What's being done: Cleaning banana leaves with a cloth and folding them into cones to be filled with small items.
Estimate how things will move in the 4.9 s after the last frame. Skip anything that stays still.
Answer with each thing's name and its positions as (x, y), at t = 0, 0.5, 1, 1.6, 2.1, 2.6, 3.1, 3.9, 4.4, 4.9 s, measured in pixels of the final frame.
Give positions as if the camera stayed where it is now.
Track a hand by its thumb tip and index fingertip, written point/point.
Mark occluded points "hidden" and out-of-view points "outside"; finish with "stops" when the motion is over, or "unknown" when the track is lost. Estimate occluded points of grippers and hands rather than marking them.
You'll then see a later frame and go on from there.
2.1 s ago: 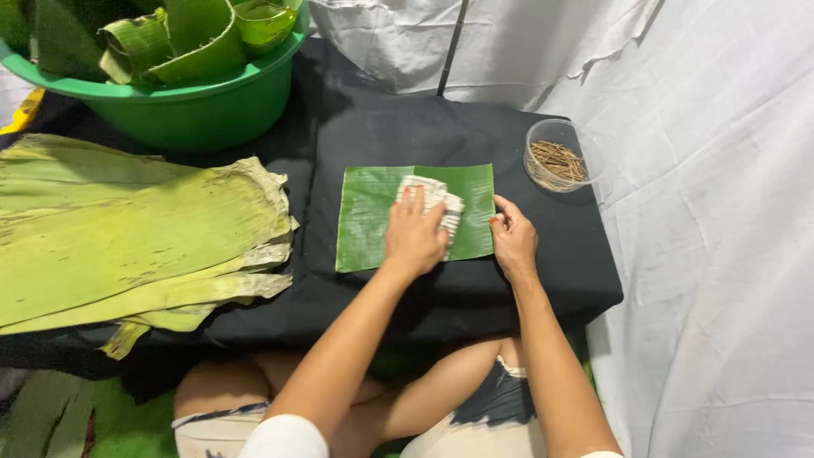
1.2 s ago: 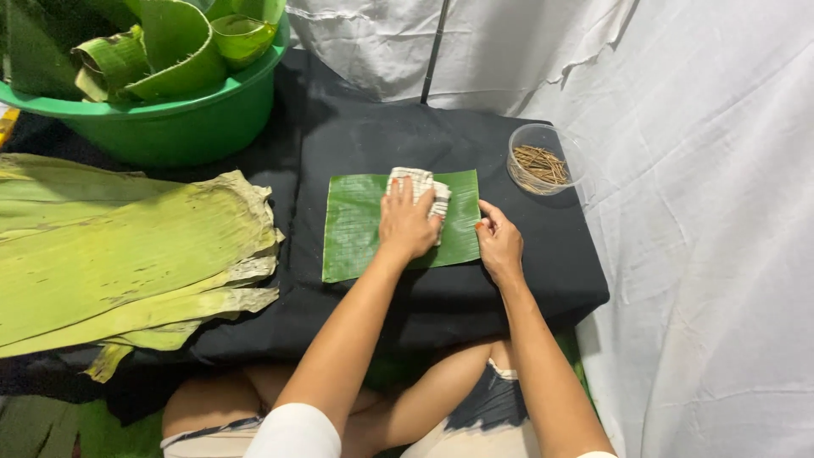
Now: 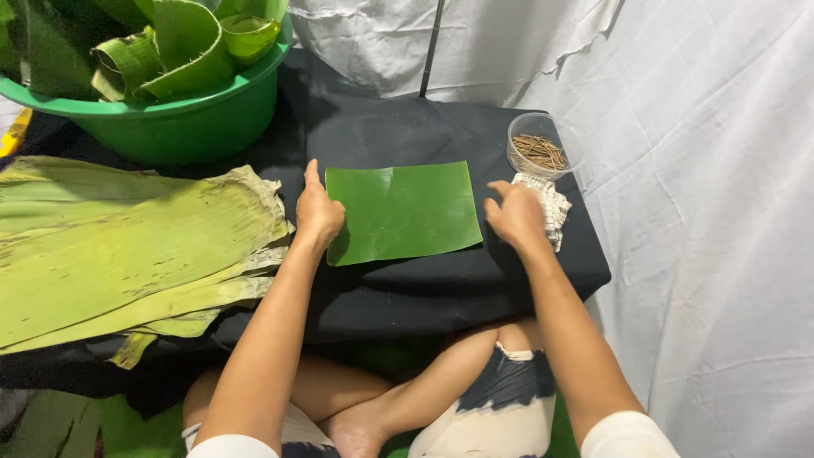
green banana leaf piece: (403, 212) (407, 193) (412, 201) (418, 180) (404, 179) (408, 217) (409, 222) (409, 236) (413, 224) (410, 220)
white checked cloth: (544, 207) (544, 207) (544, 207) (544, 207) (544, 207) (533, 201) (420, 221) (427, 174) (486, 181) (497, 183)
left hand: (332, 210)/(314, 164) (340, 199)/(312, 155) (341, 183)/(336, 161) (347, 197)/(324, 180) (348, 194)/(330, 186) (350, 225)/(359, 197) (356, 230)/(368, 208) (354, 240)/(369, 211) (354, 231)/(373, 205) (348, 219)/(362, 189)
right hand: (492, 205)/(491, 188) (478, 193)/(478, 178) (495, 195)/(484, 181) (466, 218)/(466, 203) (427, 234)/(419, 205) (505, 226)/(516, 205) (452, 242)/(433, 241) (461, 197)/(441, 199) (486, 192)/(484, 154) (476, 205)/(474, 178)

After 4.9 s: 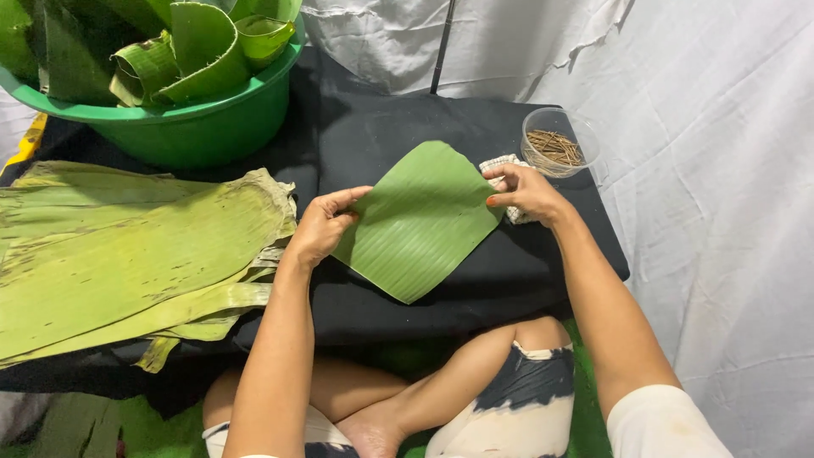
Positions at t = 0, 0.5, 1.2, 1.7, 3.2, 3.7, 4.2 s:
green banana leaf piece: (421, 220) (425, 241) (416, 241) (407, 234) (406, 227) (413, 221) (431, 229)
left hand: (358, 220)/(372, 190) (379, 224)/(377, 218) (367, 216)/(376, 203) (371, 210)/(385, 194) (366, 202)/(366, 188) (369, 197)/(369, 174) (376, 213)/(381, 198)
right hand: (488, 204)/(485, 176) (490, 196)/(491, 177) (492, 180)/(495, 172) (485, 165)/(479, 176) (462, 193)/(477, 181) (442, 220)/(448, 198) (454, 214)/(455, 194)

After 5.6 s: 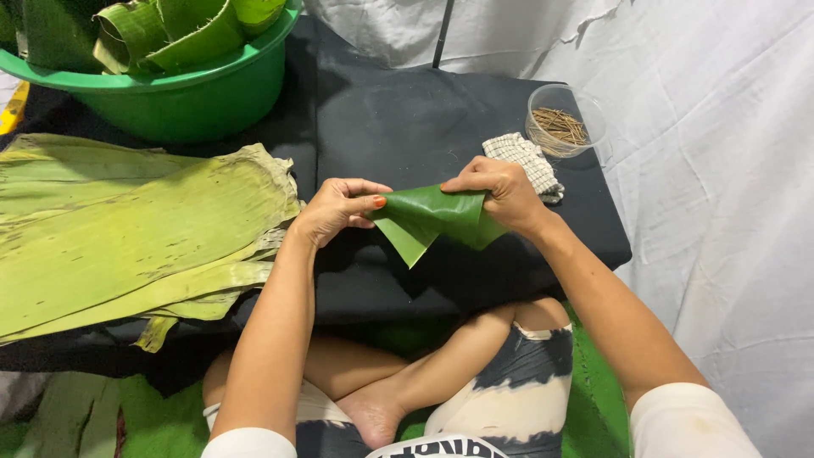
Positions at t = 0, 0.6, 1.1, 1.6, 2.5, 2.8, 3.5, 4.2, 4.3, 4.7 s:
green banana leaf piece: (439, 218) (434, 194) (460, 203) (449, 179) (440, 147) (444, 149) (428, 160) (424, 168) (425, 171) (423, 192)
left hand: (385, 201)/(387, 191) (377, 196)/(377, 174) (408, 236)/(425, 207) (425, 235)/(432, 191) (416, 207)/(409, 163) (424, 199)/(419, 164) (435, 202)/(416, 179) (433, 190)/(372, 132) (437, 196)/(400, 154) (429, 177)/(416, 182)
right hand: (459, 194)/(444, 186) (476, 183)/(468, 168) (476, 185)/(470, 167) (496, 148)/(481, 139) (449, 167)/(463, 152) (458, 165)/(461, 153) (454, 173)/(454, 164) (449, 198)/(434, 177) (452, 200)/(432, 182) (428, 236)/(437, 183)

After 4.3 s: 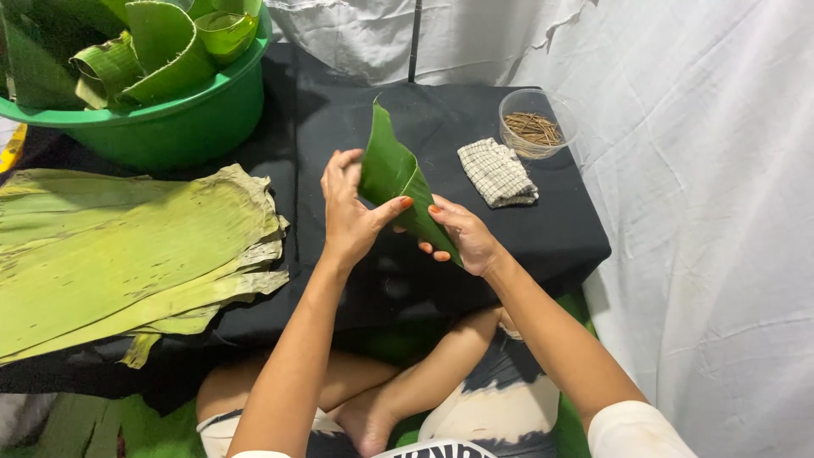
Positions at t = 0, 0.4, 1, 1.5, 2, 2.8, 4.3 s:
green banana leaf piece: (402, 179) (403, 200) (413, 179) (436, 136) (463, 100) (465, 110) (464, 111)
left hand: (414, 202)/(377, 165) (407, 185)/(395, 190) (415, 197)/(398, 167) (449, 155)/(453, 136) (475, 115)/(478, 98) (470, 125)/(474, 109) (469, 122)/(473, 109)
right hand: (430, 205)/(411, 189) (411, 242)/(416, 190) (448, 213)/(451, 183) (508, 155)/(508, 144) (535, 115)/(530, 102) (534, 150)/(528, 149) (518, 157)/(522, 156)

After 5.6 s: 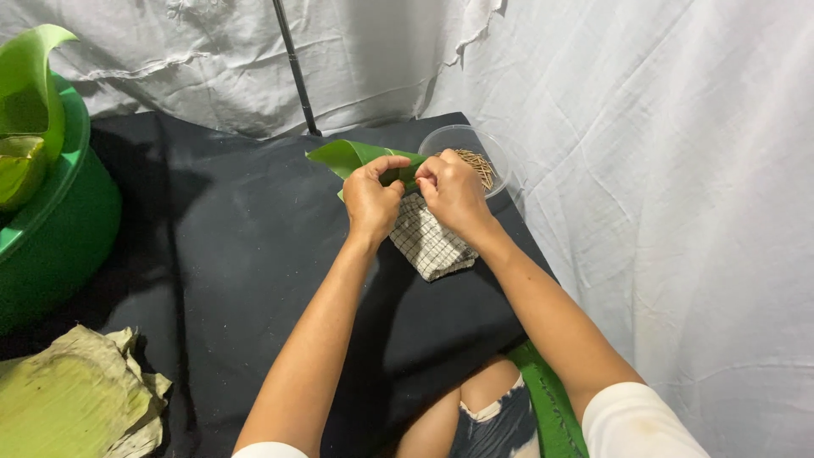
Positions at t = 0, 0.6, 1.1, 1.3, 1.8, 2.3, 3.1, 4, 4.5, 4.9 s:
green banana leaf piece: (376, 163) (392, 170) (393, 168) (395, 166) (398, 168) (391, 156) (394, 162) (383, 197) (344, 226) (313, 253)
small wooden pin: hidden hidden (416, 184) (417, 181) (421, 182) (402, 162) (415, 176) hidden hidden hidden
left hand: (401, 188)/(410, 164) (402, 178)/(404, 163) (403, 177)/(400, 157) (407, 179)/(404, 158) (413, 180)/(412, 160) (406, 177)/(404, 138) (391, 188)/(387, 165) (359, 192)/(356, 188) (314, 234)/(304, 243) (280, 255)/(280, 234)
right hand: (422, 184)/(420, 183) (419, 183)/(421, 184) (419, 186)/(417, 181) (423, 185)/(421, 179) (424, 184)/(425, 178) (448, 165)/(450, 146) (475, 177)/(475, 167) (462, 225)/(465, 210) (427, 267)/(426, 246) (382, 313)/(386, 278)

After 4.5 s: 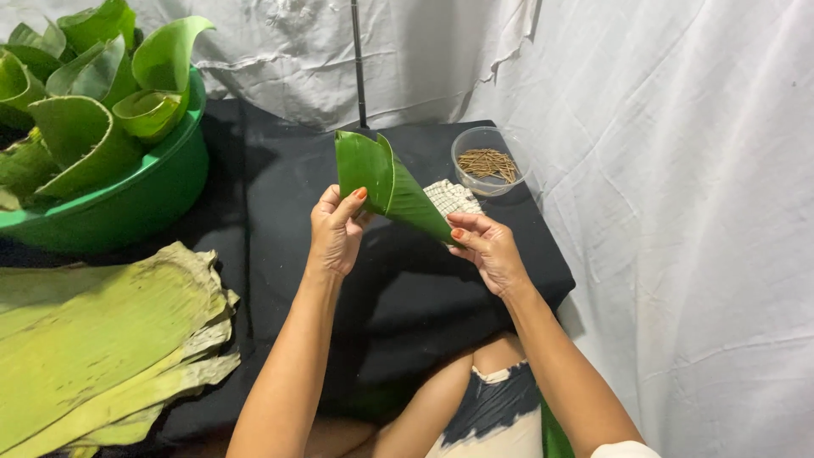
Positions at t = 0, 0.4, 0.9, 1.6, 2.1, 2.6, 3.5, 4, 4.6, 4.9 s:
green banana leaf piece: (388, 187) (361, 207) (341, 220) (359, 257) (369, 243) (380, 230) (385, 242) (384, 236) (373, 239) (370, 243)
small wooden pin: hidden hidden hidden (353, 268) hidden hidden hidden (362, 249) (353, 238) (358, 242)
left hand: (366, 186)/(358, 194) (338, 203)/(336, 191) (371, 235)/(348, 211) (334, 250)/(354, 243) (339, 277)/(341, 252) (329, 265)/(339, 255) (333, 267)/(348, 277) (317, 267)/(319, 253) (311, 263)/(322, 266) (317, 273)/(310, 249)
right hand: (451, 230)/(451, 215) (411, 263)/(417, 237) (375, 286)/(384, 266) (403, 217)/(395, 199) (421, 207)/(419, 200) (427, 216)/(428, 211) (429, 214)/(421, 202) (432, 233)/(430, 213) (455, 214)/(423, 198) (448, 211)/(424, 206)

